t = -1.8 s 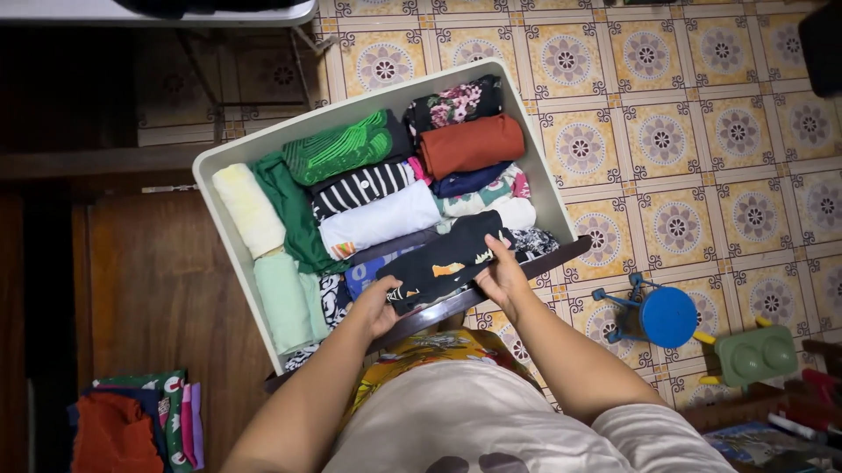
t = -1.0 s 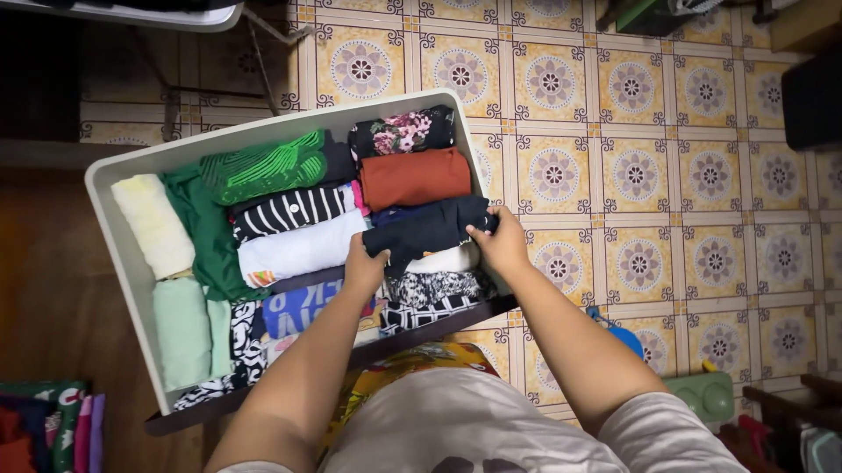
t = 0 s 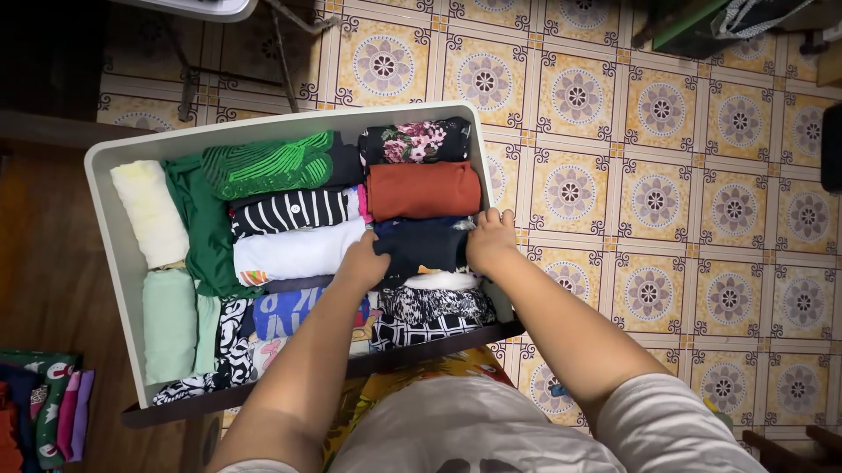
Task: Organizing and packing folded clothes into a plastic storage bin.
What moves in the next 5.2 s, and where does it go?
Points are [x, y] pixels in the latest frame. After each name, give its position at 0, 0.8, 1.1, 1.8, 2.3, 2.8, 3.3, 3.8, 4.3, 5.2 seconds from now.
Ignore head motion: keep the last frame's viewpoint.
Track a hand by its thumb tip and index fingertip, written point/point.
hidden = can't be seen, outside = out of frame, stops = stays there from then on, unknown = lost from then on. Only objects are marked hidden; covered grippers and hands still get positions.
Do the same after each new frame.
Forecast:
bright orange shirt: [7, 427] [7, 427] [7, 427] [7, 427] [7, 427] [7, 427] [7, 427] [7, 427] [7, 427] outside
left hand: [384, 255]/[374, 238] [382, 258]/[369, 230] [386, 256]/[371, 233] [406, 272]/[381, 241] [392, 301]/[379, 261] [308, 348]/[290, 311] [126, 440]/[83, 419] outside outside outside
right hand: [480, 252]/[480, 238] [464, 259]/[463, 224] [462, 258]/[463, 223] [443, 254]/[466, 224] [436, 276]/[451, 243] [329, 333]/[327, 294] [142, 425]/[113, 395] outside outside outside/[18, 375]

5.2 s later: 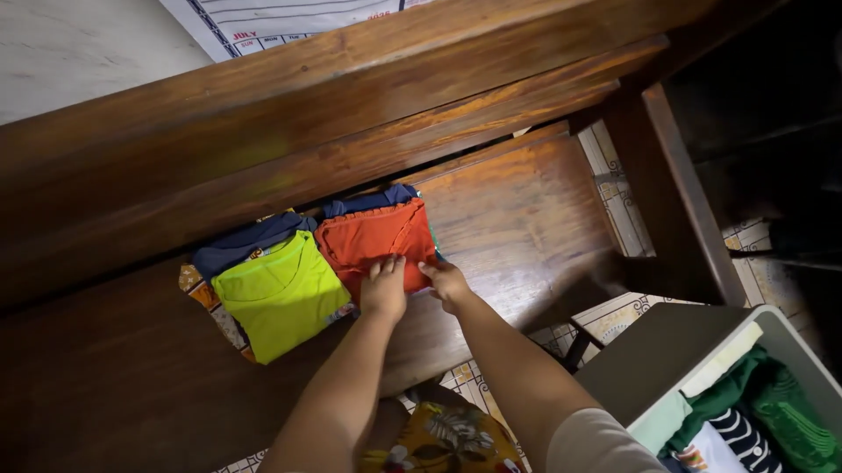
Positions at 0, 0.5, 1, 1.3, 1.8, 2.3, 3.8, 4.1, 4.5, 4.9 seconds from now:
bright orange shirt: [376, 244] [384, 245] [454, 289] [486, 343] [610, 441] outside outside outside outside outside
left hand: [396, 284]/[400, 256] [401, 284]/[407, 246] [444, 311]/[443, 282] [509, 374]/[501, 331] [590, 461]/[595, 438] outside outside outside outside outside
right hand: [421, 263]/[427, 263] [430, 255]/[419, 244] [499, 283]/[449, 267] [550, 342]/[488, 309] outside/[620, 416] outside outside outside outside outside

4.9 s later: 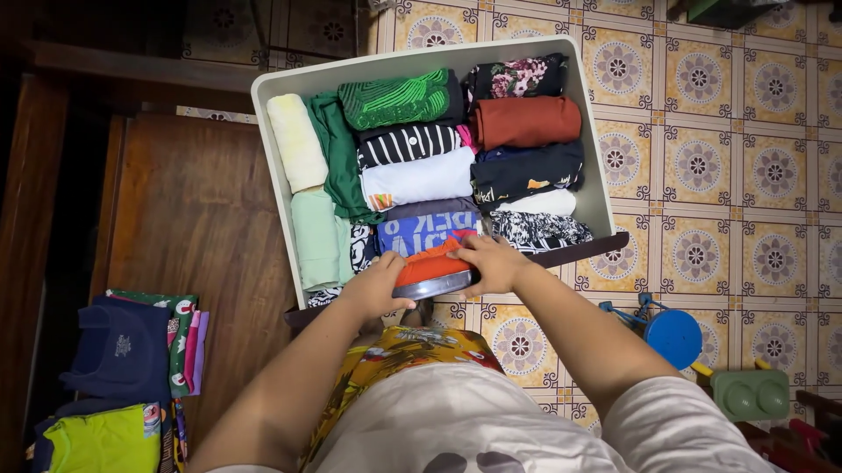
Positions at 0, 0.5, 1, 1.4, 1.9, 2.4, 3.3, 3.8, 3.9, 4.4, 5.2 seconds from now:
bright orange shirt: [432, 263] [430, 265] [422, 266] [408, 298] stops
navy blue shirt: [118, 348] [118, 348] [118, 348] [118, 348] [118, 348] [118, 348] [119, 328] [116, 309] [117, 312] [124, 288] [375, 226]
left hand: [412, 308]/[403, 268] [399, 309]/[396, 293] [406, 291]/[398, 259] [376, 287]/[372, 261] [215, 323]/[187, 307] [147, 364]/[117, 354] [149, 333]/[152, 324] [116, 320]/[120, 310] [121, 324]/[126, 315] [140, 307]/[145, 288] [395, 278]/[386, 260]
right hand: [465, 301]/[450, 252] [468, 292]/[457, 269] [436, 286]/[439, 239] [402, 288]/[400, 251] [246, 329]/[212, 298] [159, 352]/[131, 326] [150, 301]/[167, 304] [139, 273]/[122, 291] [130, 266]/[107, 289] [158, 247]/[118, 280] [435, 212]/[380, 207]

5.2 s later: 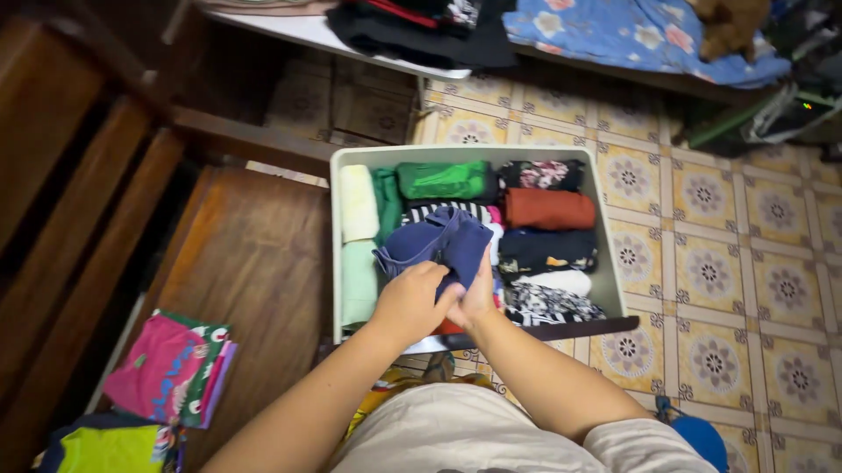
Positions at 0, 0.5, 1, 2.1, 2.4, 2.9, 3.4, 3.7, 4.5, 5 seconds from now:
navy blue shirt: [437, 247] [485, 269] [471, 264] [458, 294] [482, 269] [470, 287] [457, 309] [451, 314] [451, 310] [455, 308]
left hand: [457, 290]/[447, 275] [485, 276]/[477, 263] [469, 281]/[471, 270] [451, 298]/[463, 285] [442, 264]/[432, 253] [434, 282]/[428, 277] [425, 298]/[420, 289] [420, 306]/[411, 296] [468, 307]/[466, 291] [455, 293]/[452, 292]
right hand: [490, 239]/[440, 233] [533, 257]/[473, 250] [525, 260]/[474, 246] [481, 268]/[468, 266] [521, 246]/[504, 245] [507, 272]/[508, 261] [494, 305]/[500, 294] [490, 308]/[487, 271] [495, 317]/[481, 293] [489, 317]/[481, 288]

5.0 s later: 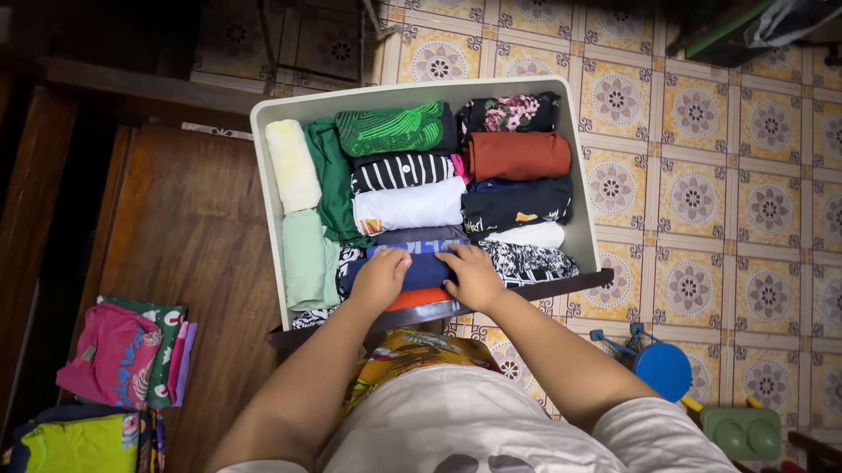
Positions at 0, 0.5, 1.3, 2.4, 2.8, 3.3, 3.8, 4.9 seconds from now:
navy blue shirt: [418, 271] [341, 286] stops
pink shirt with blue lettering: [112, 355] [112, 355] [112, 355] [112, 355] [98, 345] [70, 353] [48, 360] [279, 274]
left hand: [408, 262]/[406, 261] [310, 302]/[313, 301] [185, 395]/[158, 378] [128, 388]/[133, 361] [136, 374]/[131, 356] [108, 377]/[92, 373] [63, 392]/[38, 380] [291, 299]/[283, 289]
right hand: [447, 285]/[438, 255] [356, 313]/[339, 297] [215, 386]/[168, 377] [148, 323]/[171, 303] [140, 320]/[151, 313] [96, 330]/[87, 336] [43, 324]/[51, 341] [326, 255]/[263, 260]

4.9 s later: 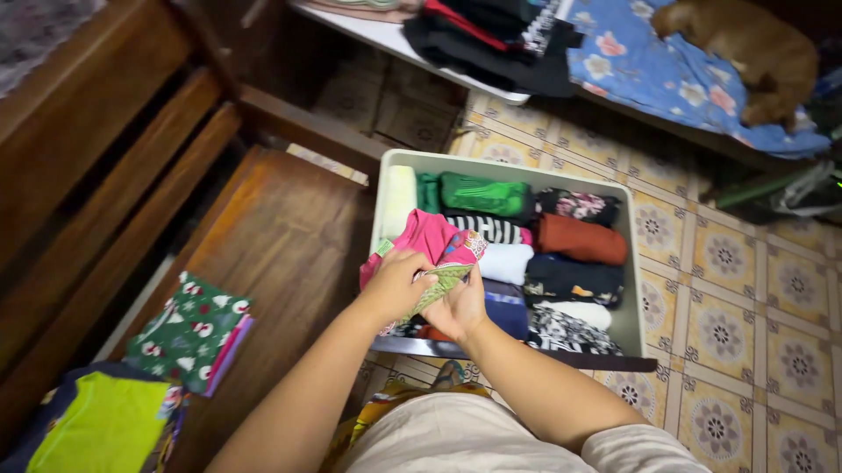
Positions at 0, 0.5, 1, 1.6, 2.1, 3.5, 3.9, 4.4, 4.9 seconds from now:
pink shirt with blue lettering: [426, 259] [527, 253] [524, 285] [516, 282] [541, 292] [585, 307] [598, 302] [594, 301] [611, 311]
left hand: [432, 280]/[428, 270] [527, 290]/[519, 269] [512, 284]/[508, 284] [502, 288]/[505, 283] [500, 279]/[491, 276] [553, 302]/[539, 291] [574, 316]/[563, 298] [550, 325]/[552, 295] [543, 326]/[546, 296]
right hand: [472, 249]/[417, 244] [567, 266]/[516, 250] [567, 280]/[512, 261] [553, 279]/[512, 263] [556, 274]/[548, 264] [622, 311]/[617, 301] [622, 319]/[621, 303] [592, 325]/[610, 296] [563, 319]/[570, 286]

